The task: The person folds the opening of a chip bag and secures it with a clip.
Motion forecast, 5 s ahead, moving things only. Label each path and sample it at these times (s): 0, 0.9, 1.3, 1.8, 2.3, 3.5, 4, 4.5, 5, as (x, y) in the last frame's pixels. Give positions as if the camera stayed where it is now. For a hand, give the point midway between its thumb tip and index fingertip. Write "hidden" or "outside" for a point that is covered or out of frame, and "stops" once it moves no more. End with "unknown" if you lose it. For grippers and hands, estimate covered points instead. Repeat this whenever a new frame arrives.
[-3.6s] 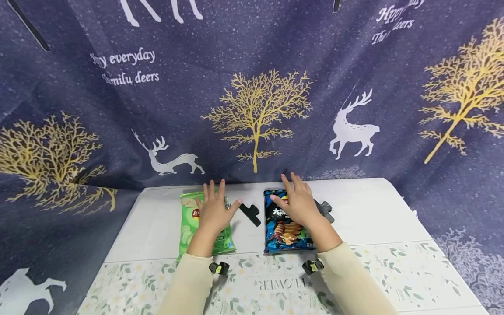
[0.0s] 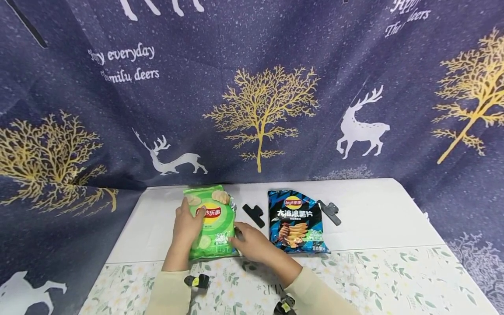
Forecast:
left hand: (191, 203) (186, 197) (181, 193) (178, 190) (174, 188) (209, 184) (214, 182) (212, 187) (212, 188)
right hand: (229, 230) (232, 223) (230, 224) (230, 226) (231, 224) (236, 220) stops

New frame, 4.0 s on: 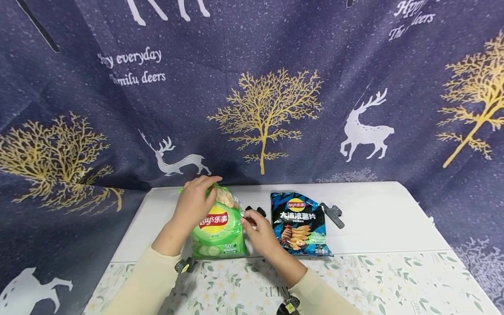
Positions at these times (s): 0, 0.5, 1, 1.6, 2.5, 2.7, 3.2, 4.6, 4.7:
right hand: (239, 221) (239, 219) (238, 217) (240, 216) (240, 218) (240, 219) (239, 220) (250, 214) (251, 215)

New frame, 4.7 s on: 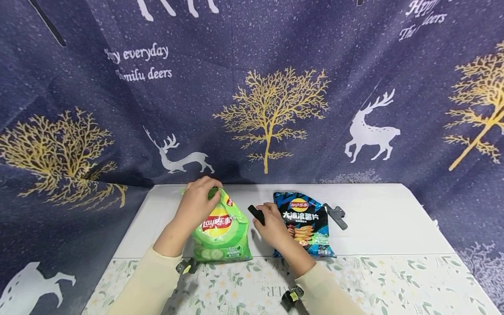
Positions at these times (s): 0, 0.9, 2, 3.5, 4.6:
black bag clip: (257, 214) (255, 214) (254, 226) (250, 209) (244, 206)

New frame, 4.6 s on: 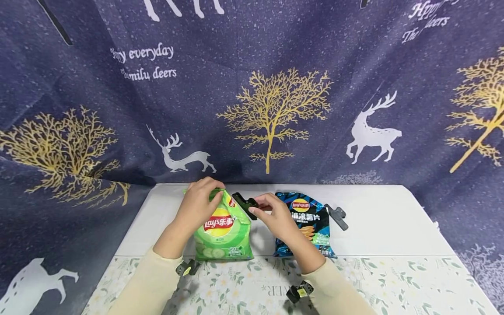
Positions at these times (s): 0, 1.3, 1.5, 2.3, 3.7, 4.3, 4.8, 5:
left hand: (222, 191) (223, 192) (223, 191) (224, 191) (224, 191) (208, 183) (191, 180) (185, 182)

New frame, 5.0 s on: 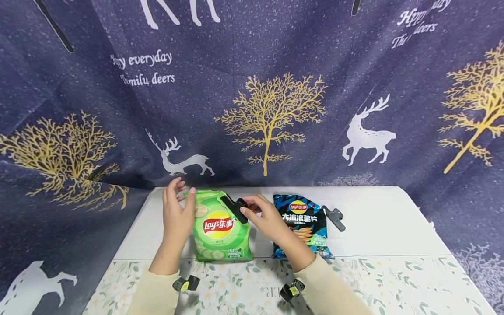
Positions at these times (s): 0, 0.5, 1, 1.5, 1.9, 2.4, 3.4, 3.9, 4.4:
left hand: (184, 184) (184, 196) (190, 199) (193, 200) (194, 199) (197, 200) (202, 206) (206, 210) (208, 213)
right hand: (240, 205) (240, 206) (242, 208) (246, 210) (247, 212) (248, 213) (243, 220) (241, 227) (242, 229)

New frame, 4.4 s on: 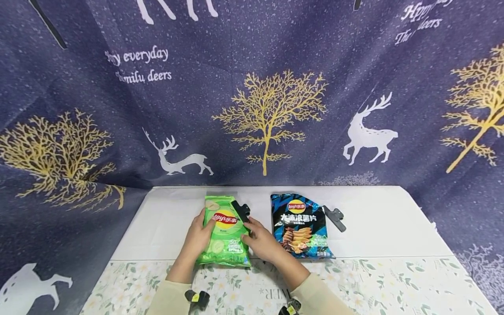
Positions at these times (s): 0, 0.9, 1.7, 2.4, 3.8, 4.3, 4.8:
left hand: (206, 213) (206, 212) (203, 206) (212, 206) (246, 207) (253, 211) (262, 214)
right hand: (241, 230) (241, 228) (242, 218) (244, 214) (268, 211) (276, 210) (284, 208)

